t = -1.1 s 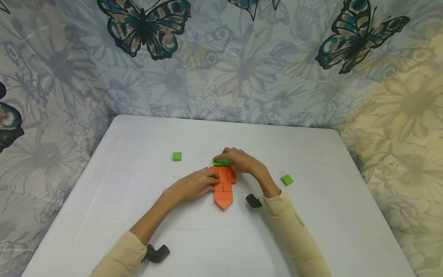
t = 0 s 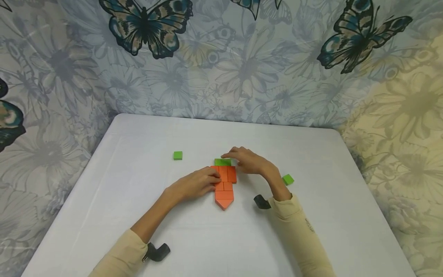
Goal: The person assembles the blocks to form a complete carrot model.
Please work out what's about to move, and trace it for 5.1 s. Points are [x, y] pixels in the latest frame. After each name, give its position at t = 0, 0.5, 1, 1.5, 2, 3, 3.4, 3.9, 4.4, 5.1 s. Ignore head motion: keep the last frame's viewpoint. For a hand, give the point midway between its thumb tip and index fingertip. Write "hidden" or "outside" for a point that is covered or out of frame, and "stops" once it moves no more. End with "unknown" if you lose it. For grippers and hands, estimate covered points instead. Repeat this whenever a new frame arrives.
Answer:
small green square block: [288, 179] [288, 180] [291, 183] [274, 170] [245, 157] [234, 158] stops
left hand: [223, 186] [223, 186] [224, 186] [224, 186] [223, 186] [223, 186] [224, 186] [224, 186] [224, 184] [185, 157]
right hand: [238, 163] [289, 181] [295, 184] [279, 172] [252, 159] [239, 159] [242, 161] [242, 169] stops

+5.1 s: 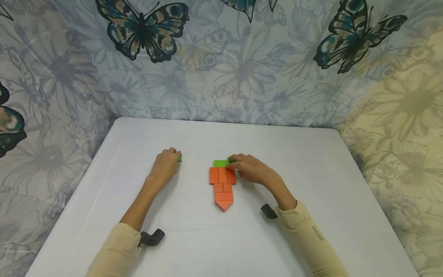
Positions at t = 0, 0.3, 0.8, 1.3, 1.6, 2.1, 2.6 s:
small green square block: [179, 157] [182, 158] [193, 158] [201, 156] [210, 159] [214, 159] [214, 159]
left hand: [184, 159] [186, 159] [199, 162] [207, 158] [215, 161] [219, 161] [220, 161]

